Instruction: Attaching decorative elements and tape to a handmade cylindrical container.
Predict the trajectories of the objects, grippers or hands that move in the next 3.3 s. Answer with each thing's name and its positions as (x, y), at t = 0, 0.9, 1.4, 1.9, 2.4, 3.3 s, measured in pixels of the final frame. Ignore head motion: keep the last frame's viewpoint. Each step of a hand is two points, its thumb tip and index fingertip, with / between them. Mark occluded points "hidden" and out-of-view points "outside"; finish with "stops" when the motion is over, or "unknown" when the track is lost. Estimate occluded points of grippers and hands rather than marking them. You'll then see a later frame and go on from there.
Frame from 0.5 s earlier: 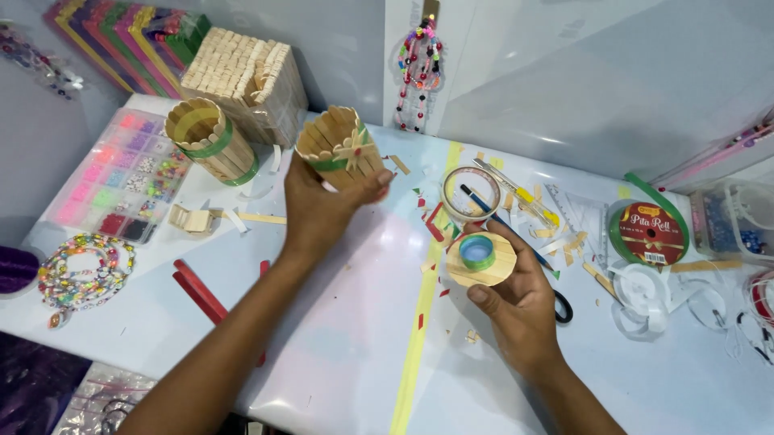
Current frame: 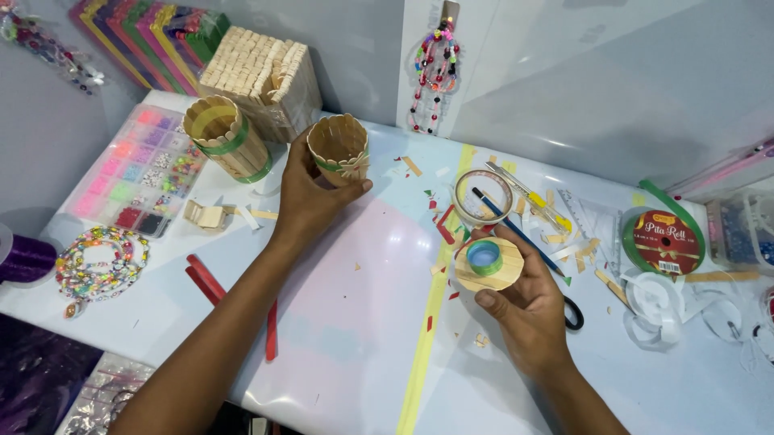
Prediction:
round wooden lid with blue-green cap knob: (487, 262) (480, 278) (482, 279) (477, 282) (403, 236) (402, 259)
left hand: (369, 184)/(324, 129) (472, 305)/(479, 238) (476, 302)/(468, 210) (452, 257)/(460, 265) (382, 226)/(386, 227) (399, 284)/(412, 215)
right hand: (478, 295)/(496, 228) (459, 314)/(497, 248) (458, 321)/(501, 245) (478, 327)/(484, 240) (447, 317)/(444, 300) (429, 329)/(426, 334)

